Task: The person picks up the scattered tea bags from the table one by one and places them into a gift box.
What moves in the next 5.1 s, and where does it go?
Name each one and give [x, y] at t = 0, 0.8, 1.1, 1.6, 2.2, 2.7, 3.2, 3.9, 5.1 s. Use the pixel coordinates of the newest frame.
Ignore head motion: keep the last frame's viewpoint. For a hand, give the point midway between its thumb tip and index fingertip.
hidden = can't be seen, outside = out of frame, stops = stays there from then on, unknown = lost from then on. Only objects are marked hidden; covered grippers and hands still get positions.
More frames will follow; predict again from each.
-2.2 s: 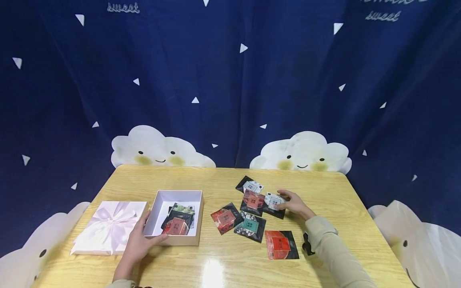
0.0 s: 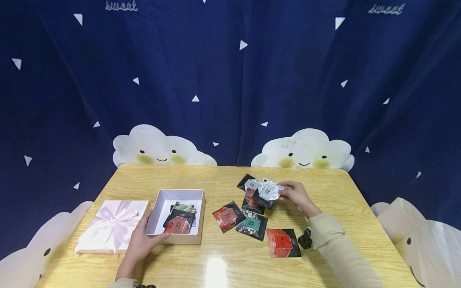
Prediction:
white and black tea bag: [267, 193] [246, 192] [235, 192] [209, 193] [185, 208] [178, 220] stops
right hand: [280, 188] [260, 186] [249, 186] [224, 186] [199, 199] [203, 202] [218, 204] [244, 208] [283, 230]

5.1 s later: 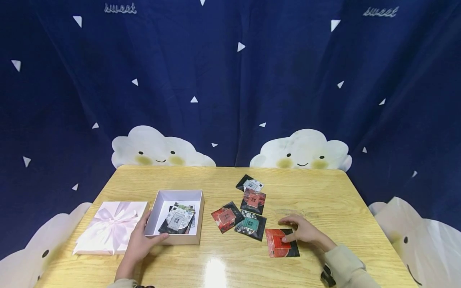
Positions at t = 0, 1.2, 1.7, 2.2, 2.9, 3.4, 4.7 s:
orange-red and black tea bag: [282, 243] [282, 232] [276, 227] [262, 222] [239, 214] [218, 209] [180, 222]
right hand: [281, 230] [288, 221] [283, 216] [268, 211] [247, 203] [228, 199] [199, 204]

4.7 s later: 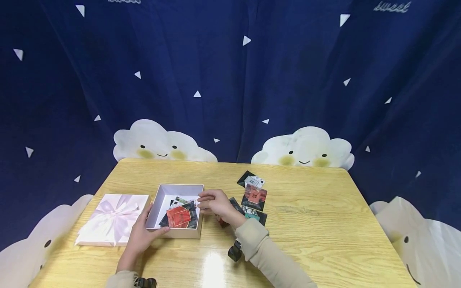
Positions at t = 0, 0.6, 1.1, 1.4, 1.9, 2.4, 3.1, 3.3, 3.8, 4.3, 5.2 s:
pinkish-red and black tea bag: [254, 198] [254, 198] [254, 198] [254, 198] [253, 197] [255, 197] [259, 194] [258, 192] [252, 188] [238, 185] [200, 194]
right hand: [200, 200] [227, 196] [246, 193] [252, 191] [260, 192] [264, 192] [268, 185] [267, 183] [261, 181] [249, 178] [211, 185]

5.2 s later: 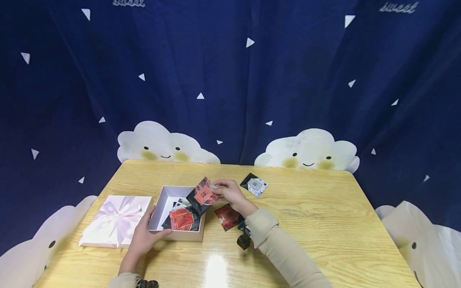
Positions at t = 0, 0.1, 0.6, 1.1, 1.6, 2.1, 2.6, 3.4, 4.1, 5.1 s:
pinkish-red and black tea bag: [202, 196] [198, 197] [185, 205] [180, 218] stops
teal and black tea bag: [243, 225] [243, 225] [243, 225] [243, 225] [243, 225] [243, 225] [243, 225] [253, 226] [253, 225] [264, 218]
right hand: [214, 187] [209, 188] [194, 195] [202, 195] [223, 197] [239, 201] [252, 207] [268, 218] [270, 220] [277, 206]

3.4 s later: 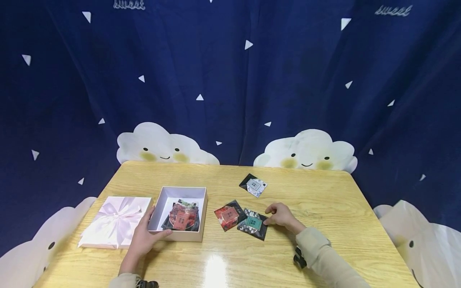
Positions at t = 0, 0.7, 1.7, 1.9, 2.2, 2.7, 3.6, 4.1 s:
teal and black tea bag: [253, 224] [253, 223] [263, 216] [260, 213] [255, 208] [243, 201] [212, 195] [195, 202]
right hand: [267, 218] [269, 220] [276, 206] [273, 204] [269, 200] [258, 193] [227, 187] [211, 192]

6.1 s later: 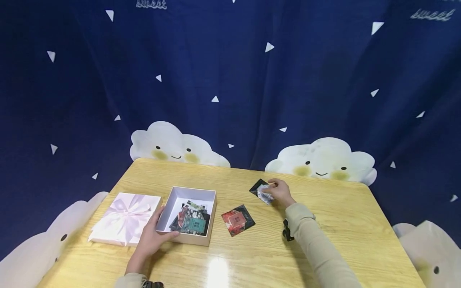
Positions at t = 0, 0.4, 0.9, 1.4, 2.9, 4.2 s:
white and black tea bag: [263, 191] [263, 191] [264, 191] [265, 191] [247, 186] [200, 204]
right hand: [267, 185] [269, 186] [271, 193] [276, 188] [257, 180] [211, 197]

